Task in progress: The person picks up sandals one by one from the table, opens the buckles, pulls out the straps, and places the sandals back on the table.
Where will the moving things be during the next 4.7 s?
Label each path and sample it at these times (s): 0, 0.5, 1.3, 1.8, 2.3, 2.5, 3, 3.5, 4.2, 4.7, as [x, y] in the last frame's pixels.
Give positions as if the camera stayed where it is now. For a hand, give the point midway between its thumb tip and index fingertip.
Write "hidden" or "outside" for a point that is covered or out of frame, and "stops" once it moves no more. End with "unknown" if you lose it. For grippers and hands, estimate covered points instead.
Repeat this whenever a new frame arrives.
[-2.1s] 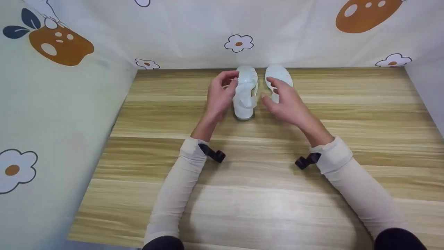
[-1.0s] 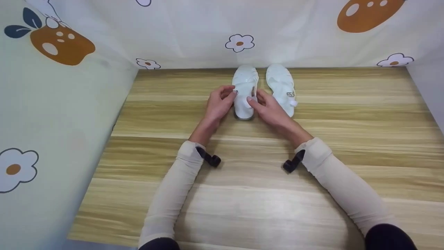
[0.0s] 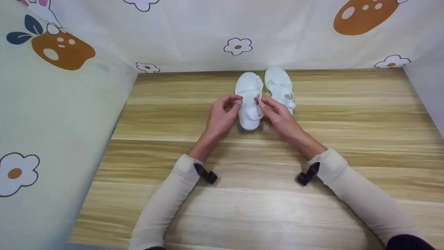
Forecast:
white sandal with buckle: [249, 101] [256, 109] [254, 121] [255, 123] stops
left hand: [239, 103] [245, 113] [243, 124] [245, 128] [246, 128] [247, 128] [247, 128] [243, 129] stops
right hand: [255, 104] [261, 117] [262, 128] [265, 128] [261, 119] [257, 124] [252, 125] [247, 130] stops

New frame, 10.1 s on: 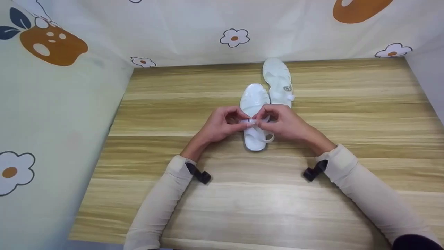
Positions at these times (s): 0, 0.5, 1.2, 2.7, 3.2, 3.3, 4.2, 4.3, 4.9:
white sandal with buckle: [255, 117] [255, 117] [255, 117] [255, 118] [255, 117] [255, 118] [255, 118] [255, 118] [250, 102]
left hand: [247, 124] [246, 125] [247, 125] [246, 124] [245, 120] [245, 120] [243, 122] [243, 121] [240, 111]
right hand: [254, 125] [251, 124] [254, 124] [252, 118] [258, 112] [259, 110] [259, 120] [257, 120] [249, 108]

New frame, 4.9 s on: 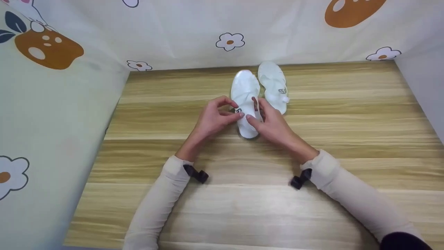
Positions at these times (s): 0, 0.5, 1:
white sandal with buckle: [246, 104] [237, 95] [238, 91]
left hand: [237, 114] [228, 100] [230, 93]
right hand: [245, 111] [235, 97] [236, 90]

